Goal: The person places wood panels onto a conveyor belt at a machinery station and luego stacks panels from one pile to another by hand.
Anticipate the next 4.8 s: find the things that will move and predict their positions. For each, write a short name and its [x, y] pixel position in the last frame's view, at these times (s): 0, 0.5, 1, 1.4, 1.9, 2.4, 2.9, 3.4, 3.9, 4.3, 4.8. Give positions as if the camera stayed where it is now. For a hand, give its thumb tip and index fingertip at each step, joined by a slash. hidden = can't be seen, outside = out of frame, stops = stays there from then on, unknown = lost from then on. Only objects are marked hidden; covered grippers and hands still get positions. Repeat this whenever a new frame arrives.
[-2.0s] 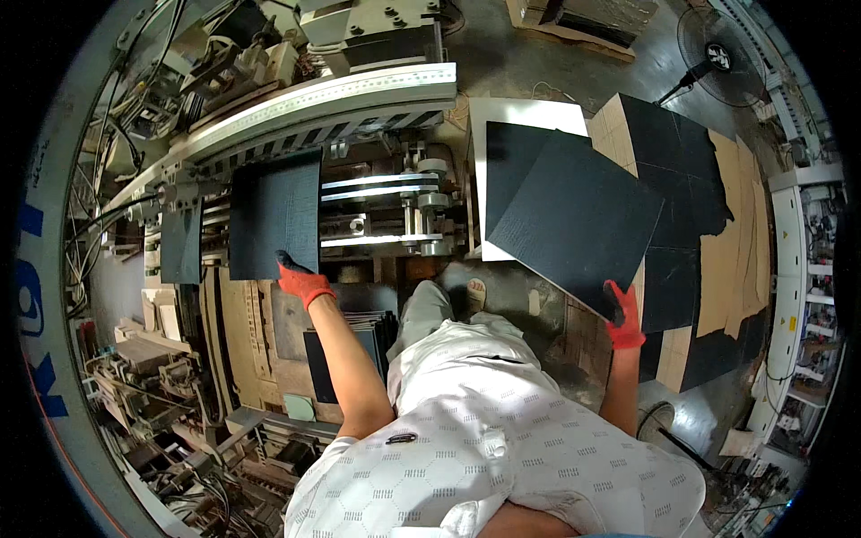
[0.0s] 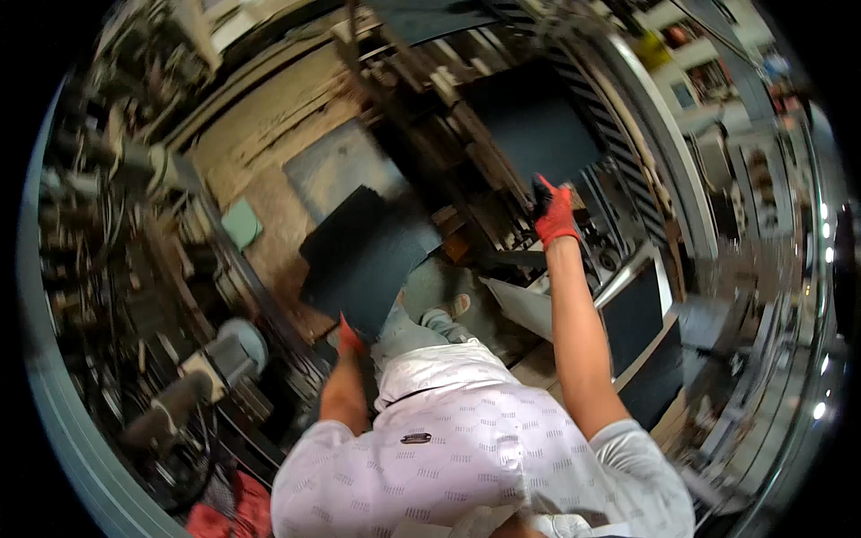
black wood panel: [530, 128] [539, 172] [579, 274] [591, 314] [617, 335] [623, 315] [640, 321] stops
black wood panel: [363, 269] [335, 265] [504, 168] [532, 126] [532, 120] [525, 123] [527, 126] [535, 127] [531, 126] [552, 198] [602, 295]
black wood panel: hidden hidden [350, 240] [350, 240] [350, 240] [350, 240] [350, 240] [360, 253] [360, 260] [361, 239] [521, 148]
left hand: [345, 308]/[351, 310] [319, 306]/[325, 306] [449, 209]/[441, 201] [496, 152]/[488, 148] [495, 140]/[483, 140] [498, 146]/[490, 149] [406, 235]/[377, 220] [362, 260]/[334, 229] [347, 308]/[352, 307] [332, 279]/[329, 275] [487, 173]/[465, 171]
right hand: [554, 178]/[541, 172] [564, 242]/[558, 226] [583, 356]/[582, 340] [580, 388]/[583, 381] [596, 391]/[605, 383] [624, 360]/[634, 362] [588, 290]/[590, 275] [563, 182]/[558, 180] [553, 185]/[545, 180] [574, 268]/[566, 251] [587, 369]/[586, 352]

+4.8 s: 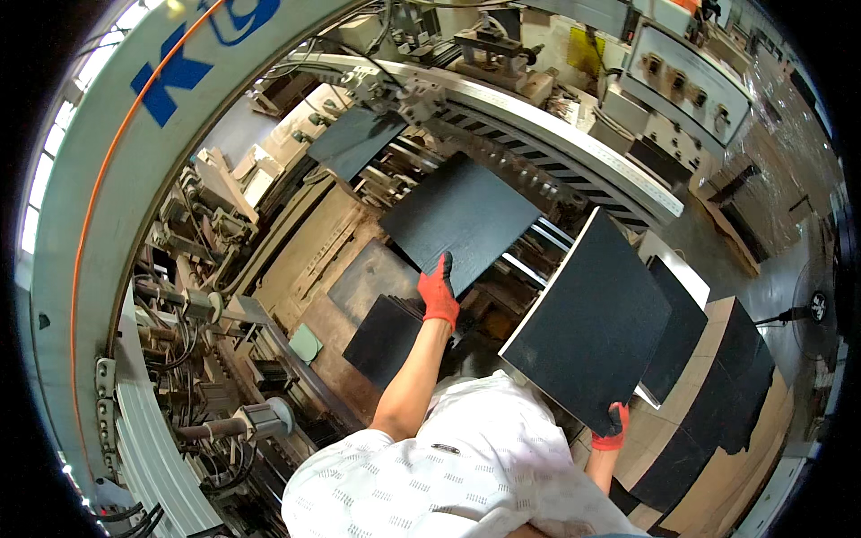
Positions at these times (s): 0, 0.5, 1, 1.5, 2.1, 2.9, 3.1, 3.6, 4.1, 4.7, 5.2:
black wood panel: [592, 320] [644, 353] [664, 334] [643, 330] [643, 330] [643, 330] [643, 330] [643, 330] [643, 330] hidden hidden
black wood panel: [460, 222] [457, 193] [459, 197] [457, 204] [457, 204] [483, 195] [478, 197] [527, 287] [608, 331] [644, 364] [659, 333]
black wood panel: [382, 342] [382, 342] [382, 342] [382, 342] [394, 352] [404, 353] [394, 354] [383, 295] [466, 213] [463, 193] [470, 195]
left hand: [440, 255]/[433, 259] [442, 222]/[440, 223] [445, 220]/[439, 218] [437, 292]/[441, 296] [377, 346]/[359, 336] [392, 389]/[408, 397] [386, 394]/[398, 401] [375, 364]/[371, 345] [459, 257]/[452, 254] [451, 228]/[447, 225] [460, 226]/[453, 228]
right hand: [614, 401]/[613, 384] [636, 433]/[643, 423] [668, 391]/[676, 385] [648, 358]/[659, 350] [478, 239]/[488, 238] [518, 231]/[506, 231] [509, 232]/[504, 229] [572, 349]/[573, 335] [627, 419]/[631, 396] [641, 439]/[647, 428] [672, 386]/[682, 377]

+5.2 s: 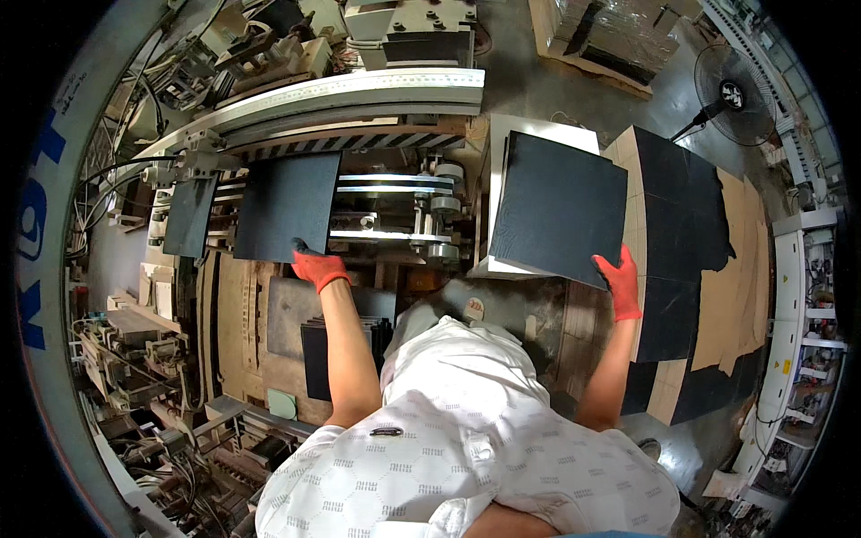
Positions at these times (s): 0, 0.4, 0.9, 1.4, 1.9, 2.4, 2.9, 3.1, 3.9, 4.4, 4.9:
black wood panel: [288, 206] [284, 211] [295, 206] [294, 204] [316, 197] [307, 236] [320, 333] [368, 346] [542, 261] hidden hidden
stack of black wood panels: hidden hidden hidden hidden hidden hidden hidden hidden hidden [531, 220] [549, 228]
left hand: [298, 238]/[297, 242] [305, 247]/[314, 252] [319, 249]/[312, 239] [322, 246]/[316, 232] [320, 233]/[316, 223] [311, 305]/[305, 290] [361, 370]/[362, 359] [387, 367]/[388, 348] [470, 268]/[440, 243] [460, 236]/[469, 226] [492, 266]/[497, 266]
right hand: [599, 257]/[606, 241] [605, 242]/[620, 243] [411, 262]/[415, 223] [415, 259]/[416, 218] [413, 251]/[419, 214] [391, 283]/[398, 257] [379, 378]/[377, 359] [426, 382]/[422, 368] [569, 258]/[589, 245] [593, 251]/[585, 245] [609, 243]/[598, 241]

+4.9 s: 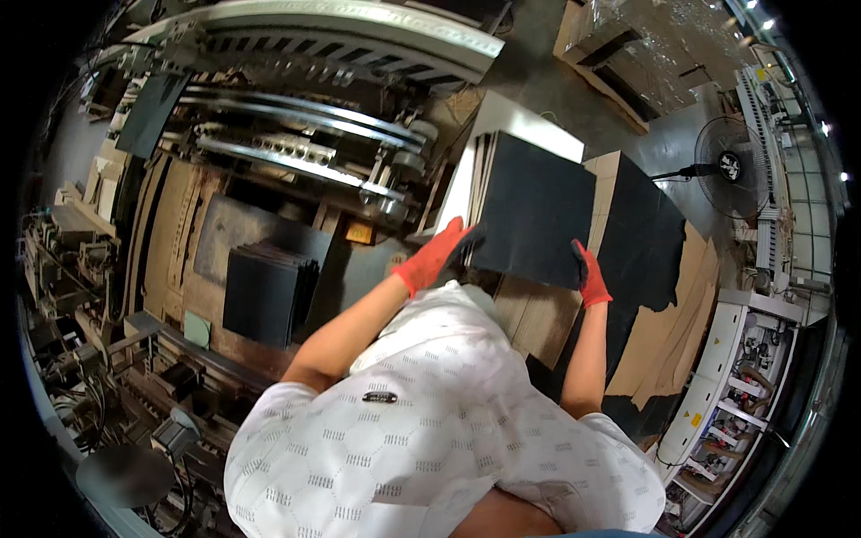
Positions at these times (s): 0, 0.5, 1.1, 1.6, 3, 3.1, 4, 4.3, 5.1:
stack of black wood panels: [533, 210] [527, 207] [550, 194] [561, 197] [530, 202] [531, 203] [574, 200] [566, 200] [515, 193]
left hand: [474, 227]/[475, 230] [490, 174]/[466, 177] [527, 223]/[487, 156] [532, 219]/[508, 156] [589, 226]/[579, 153] [580, 223]/[567, 148] [569, 209]/[541, 146] [566, 211]/[524, 147] [434, 205]/[425, 186]
right hand: [582, 244]/[570, 239] [573, 213]/[565, 210] [566, 233]/[572, 207] [593, 244]/[603, 234] [591, 239]/[606, 229] [590, 239]/[605, 228] [594, 242]/[602, 229] [588, 236]/[593, 215] [557, 223]/[558, 221]

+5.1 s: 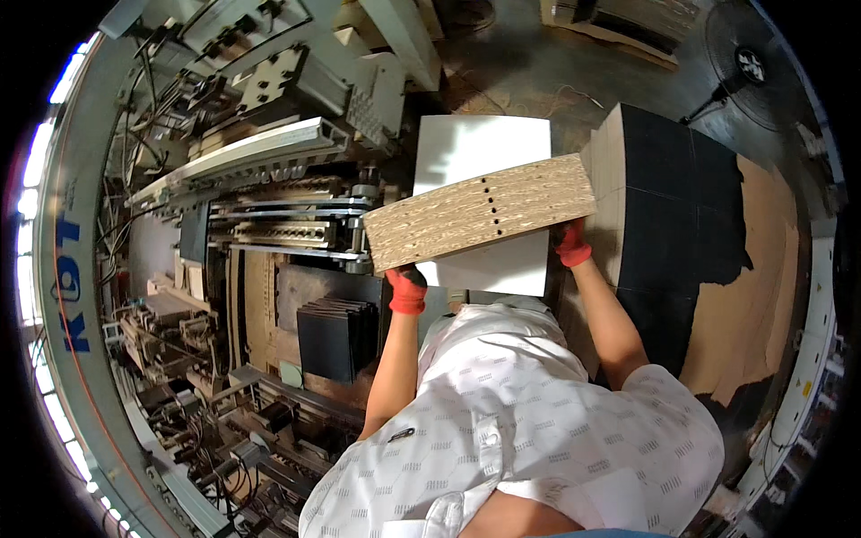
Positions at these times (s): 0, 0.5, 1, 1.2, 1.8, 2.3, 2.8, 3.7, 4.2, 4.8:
stack of black wood panels: [480, 213] [459, 203] [504, 239] [506, 260] [542, 358] [576, 419] [563, 435] [565, 413] [569, 419] [596, 393]
left hand: [396, 255]/[390, 238] [372, 232]/[387, 222] [434, 182]/[445, 181] [457, 194]/[466, 189] [542, 278]/[548, 288] [568, 381]/[584, 367] [540, 416]/[554, 397] [527, 394]/[531, 383] [549, 409]/[549, 396] [572, 386]/[570, 380]
right hand: [547, 225]/[549, 222] [541, 214]/[544, 192] [562, 227]/[553, 254] [565, 266]/[558, 266] [597, 403]/[590, 380] [585, 464]/[613, 447] [598, 452]/[607, 437] [552, 451]/[553, 446] [554, 454]/[562, 448] [621, 427]/[617, 415]

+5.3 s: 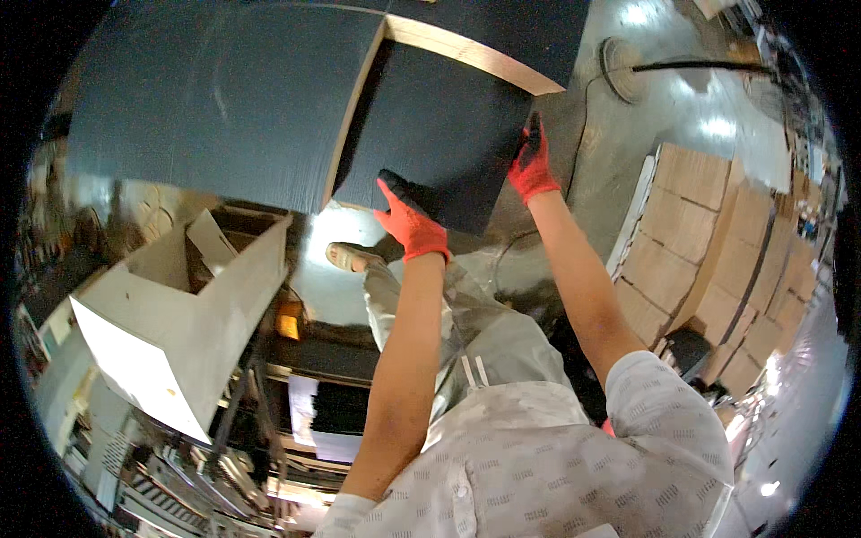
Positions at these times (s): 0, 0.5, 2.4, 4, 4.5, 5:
stack of black wood panels: [430, 134] [396, 137] [416, 135] [380, 114] [390, 131] [419, 140]
left hand: [376, 185]/[376, 189] [347, 195]/[364, 222] [385, 247]/[356, 234] [361, 230]/[351, 223] [353, 184]/[352, 208] [356, 197]/[360, 225]
right hand: [535, 119]/[509, 111] [557, 190]/[540, 183] [515, 152]/[525, 136] [434, 227]/[417, 206] [513, 244]/[513, 230] [490, 133]/[515, 125]

